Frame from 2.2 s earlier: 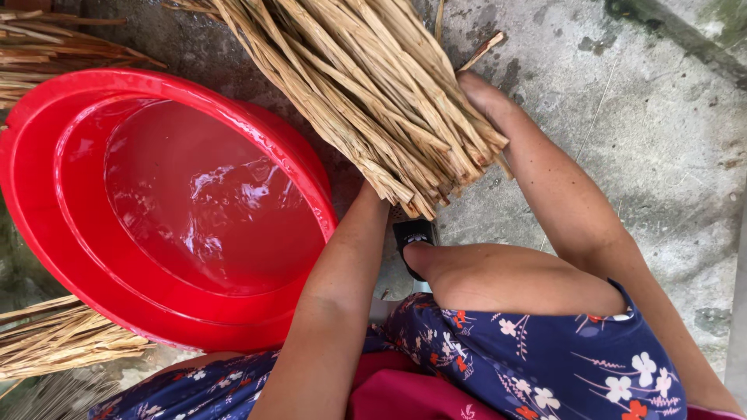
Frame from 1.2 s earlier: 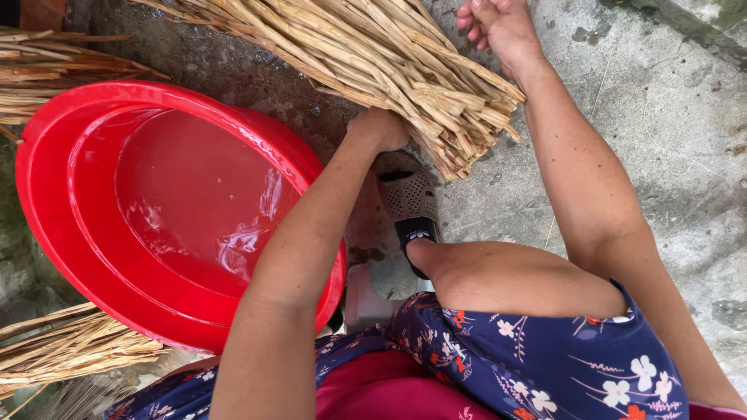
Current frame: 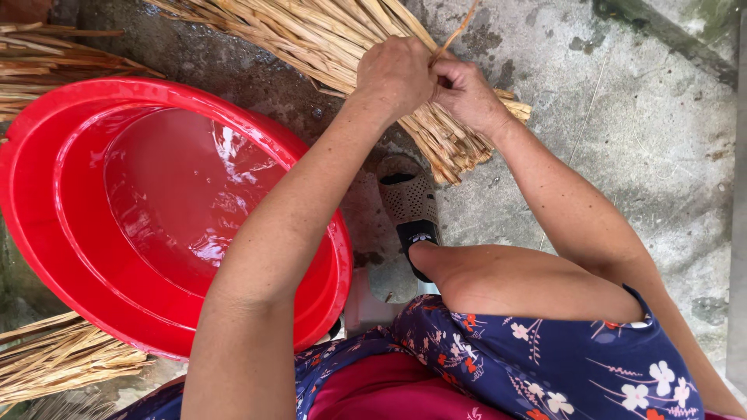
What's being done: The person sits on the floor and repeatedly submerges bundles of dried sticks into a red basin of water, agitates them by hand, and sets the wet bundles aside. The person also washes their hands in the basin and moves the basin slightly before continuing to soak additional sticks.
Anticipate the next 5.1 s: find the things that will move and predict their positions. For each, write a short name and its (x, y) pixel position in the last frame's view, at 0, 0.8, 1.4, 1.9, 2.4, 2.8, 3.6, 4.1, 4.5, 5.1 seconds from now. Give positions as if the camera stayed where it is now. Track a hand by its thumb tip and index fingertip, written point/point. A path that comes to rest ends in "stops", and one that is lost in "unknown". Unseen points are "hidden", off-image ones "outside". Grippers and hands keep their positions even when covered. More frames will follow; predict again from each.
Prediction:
bundle of dried stalks: (344, 49) (330, 31) outside (262, 210) (196, 312) (169, 353) (173, 349) (170, 351) (177, 350) (163, 360)
left hand: (428, 73)/(414, 65) (404, 123)/(413, 10) (458, 20)/outside unknown
right hand: (419, 92)/(421, 92) (439, 61)/(440, 79) outside unknown

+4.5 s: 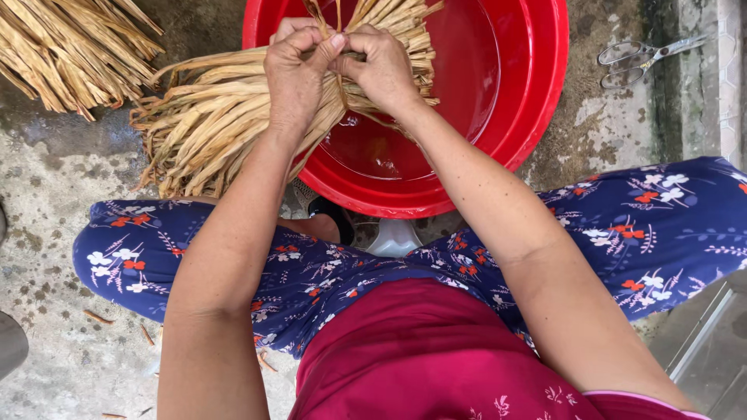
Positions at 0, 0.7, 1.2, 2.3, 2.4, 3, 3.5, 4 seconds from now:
bundle of dried stalks: (268, 107) (269, 98) (267, 102) (261, 100) (262, 101) (250, 104) stops
left hand: (343, 42)/(340, 37) (355, 74)/(348, 42) (358, 71)/(349, 64) (353, 71)/(342, 62) (356, 75)/(349, 65) (354, 75)/(346, 68) stops
right hand: (331, 67)/(335, 54) (337, 58)/(332, 53) (358, 61)/(354, 40) (355, 47)/(358, 37) (362, 66)/(367, 77) (356, 51)/(363, 45) (347, 52)/(356, 50) (337, 70)/(346, 85)

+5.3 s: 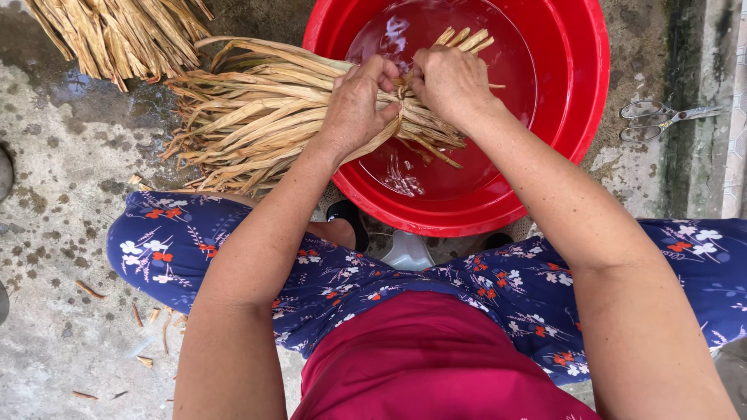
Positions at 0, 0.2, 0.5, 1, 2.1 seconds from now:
bundle of dried stalks: (313, 107) (312, 109) (311, 104) (311, 104) (339, 31)
left hand: (398, 109)/(393, 75) (393, 111)/(390, 86) (387, 112)/(391, 88) (394, 114)/(394, 83) (344, 46)/outside
right hand: (422, 81)/(424, 79) (417, 94)/(421, 88) (395, 99)/(423, 104) (407, 96)/(411, 101) (487, 36)/(482, 15)

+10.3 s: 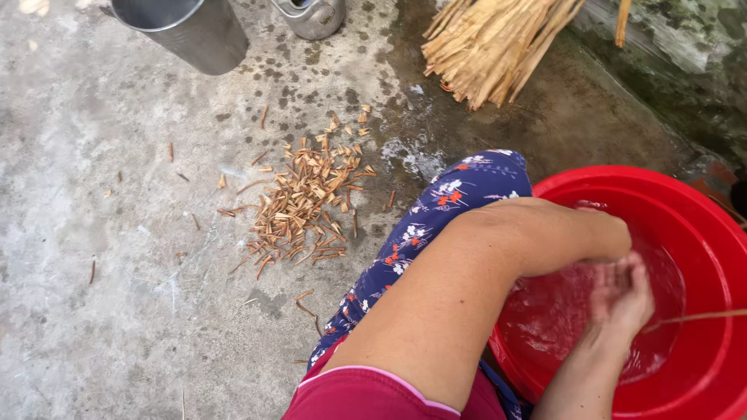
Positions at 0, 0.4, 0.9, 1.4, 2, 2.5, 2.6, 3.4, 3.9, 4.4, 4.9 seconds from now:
left hand: (602, 271)/(608, 257) (575, 259)/(596, 253) (586, 260)/(603, 254) (622, 252)/(611, 250) (583, 247)/(600, 237) (590, 234)/(605, 229) (589, 236)/(603, 230) (611, 220)/(641, 203) (595, 181)/(621, 158) (602, 198)/(652, 156) (596, 210)/(624, 182)
right hand: (638, 270)/(631, 259) (573, 301)/(570, 298) (637, 275)/(642, 261) (565, 318)/(560, 309) (588, 285)/(595, 278) (579, 289)/(579, 281) (578, 276)/(586, 266) (542, 254)/(566, 242) (484, 242)/(512, 228) (571, 243)/(602, 227) (712, 337)/outside

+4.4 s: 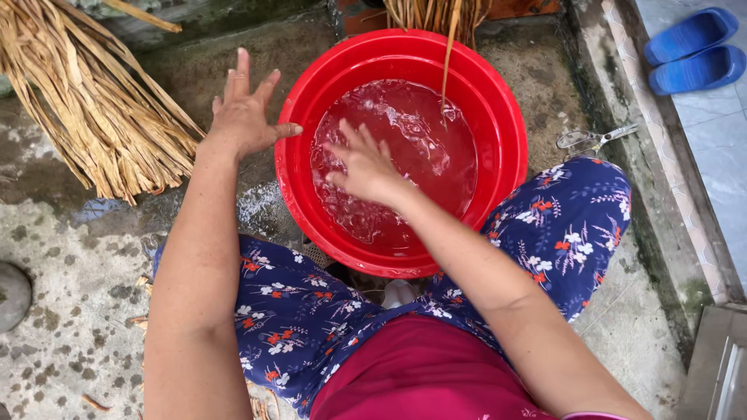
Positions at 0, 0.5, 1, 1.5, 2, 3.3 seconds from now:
left hand: (298, 133)/(275, 76) (307, 142)/(295, 104) (338, 142)/(330, 103) (343, 142)/(339, 103) (346, 140)/(340, 102) (373, 140)/(368, 88)
right hand: (325, 180)/(325, 144) (438, 113)/(437, 74) (445, 99)/(451, 61) (435, 97)/(441, 60) (510, 35)/(511, 34) (471, 89)/(467, 54)

